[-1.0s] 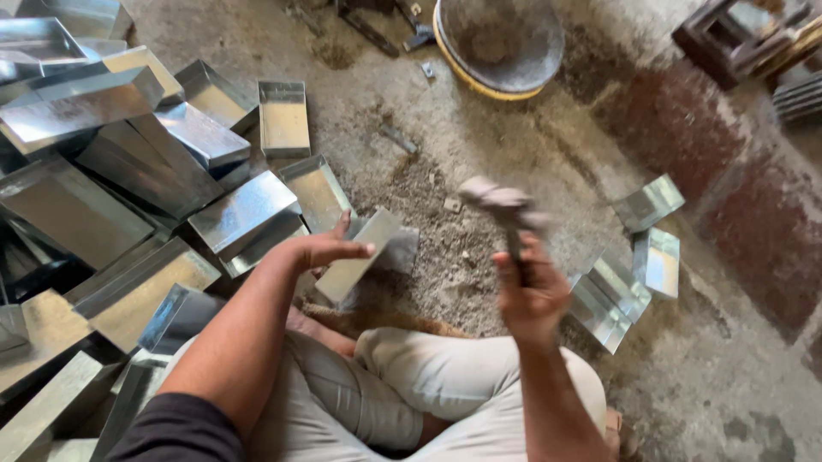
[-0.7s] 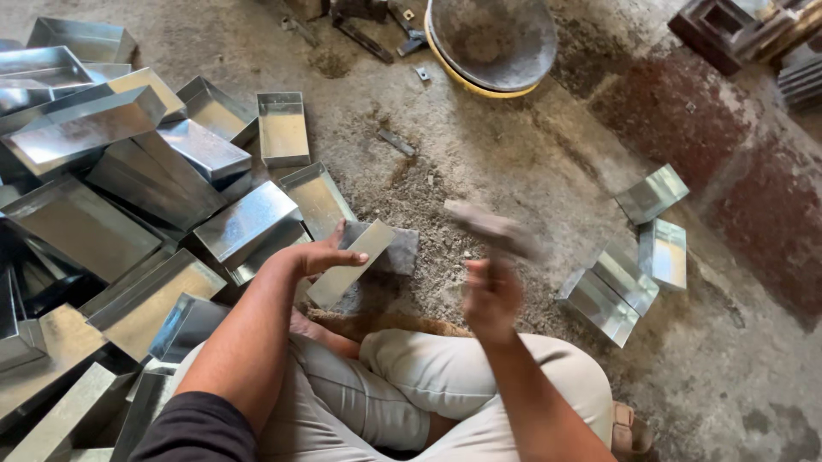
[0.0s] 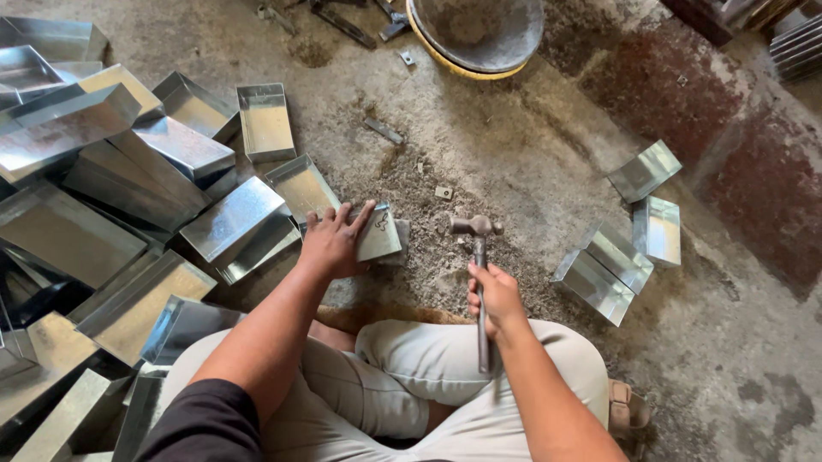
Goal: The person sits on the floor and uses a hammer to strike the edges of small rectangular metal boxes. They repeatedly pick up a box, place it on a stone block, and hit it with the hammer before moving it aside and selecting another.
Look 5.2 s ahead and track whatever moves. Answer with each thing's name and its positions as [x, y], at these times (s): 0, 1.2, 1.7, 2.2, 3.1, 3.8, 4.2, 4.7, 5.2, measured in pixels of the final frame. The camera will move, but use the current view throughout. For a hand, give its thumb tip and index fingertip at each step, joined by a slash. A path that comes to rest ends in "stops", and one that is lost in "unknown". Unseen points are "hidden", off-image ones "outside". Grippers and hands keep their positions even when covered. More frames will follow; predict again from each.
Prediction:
ball-peen hammer: [482, 272] [428, 277] [476, 220] [471, 222] [517, 192] [383, 219] [487, 220] [482, 243] [445, 266]
small rectangular metal box: [365, 235] [345, 243] [342, 250] [344, 240] [382, 235] [374, 241] [353, 230] [353, 246] [349, 246]
left hand: [370, 272]/[370, 201] [335, 261]/[364, 212] [337, 241]/[331, 185] [331, 267]/[326, 267] [365, 238]/[367, 220] [365, 243]/[356, 213] [350, 223]/[356, 212] [369, 252]/[346, 209] [348, 283]/[351, 209]
right hand: [471, 267]/[472, 272] [421, 276]/[418, 251] [470, 237]/[474, 235] [467, 238]/[468, 238] [512, 225]/[519, 212] [386, 234]/[387, 209] [473, 231]/[474, 225] [475, 260]/[482, 250] [438, 273]/[440, 259]

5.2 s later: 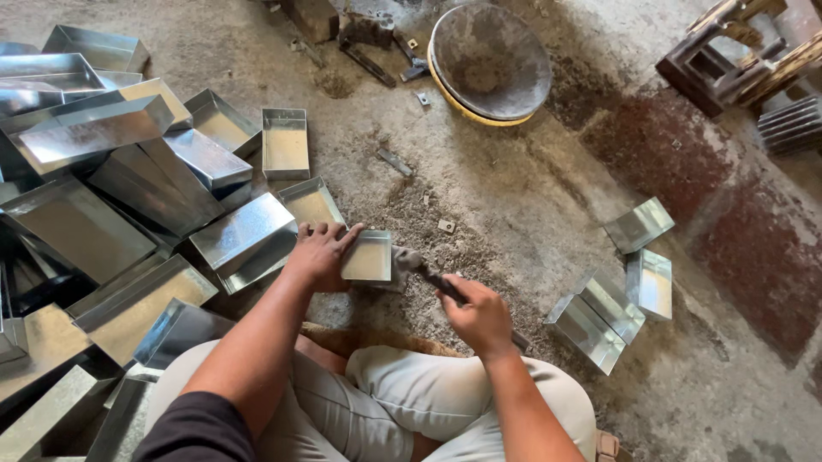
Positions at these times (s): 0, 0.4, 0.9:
ball-peen hammer: [444, 286] [505, 294] [420, 282]
small rectangular metal box: [353, 257] [339, 274] [337, 269]
left hand: [348, 292]/[360, 222] [349, 269]/[326, 233] [344, 286]/[348, 235]
right hand: [437, 292]/[441, 278] [483, 289]/[478, 281] [416, 292]/[424, 271]

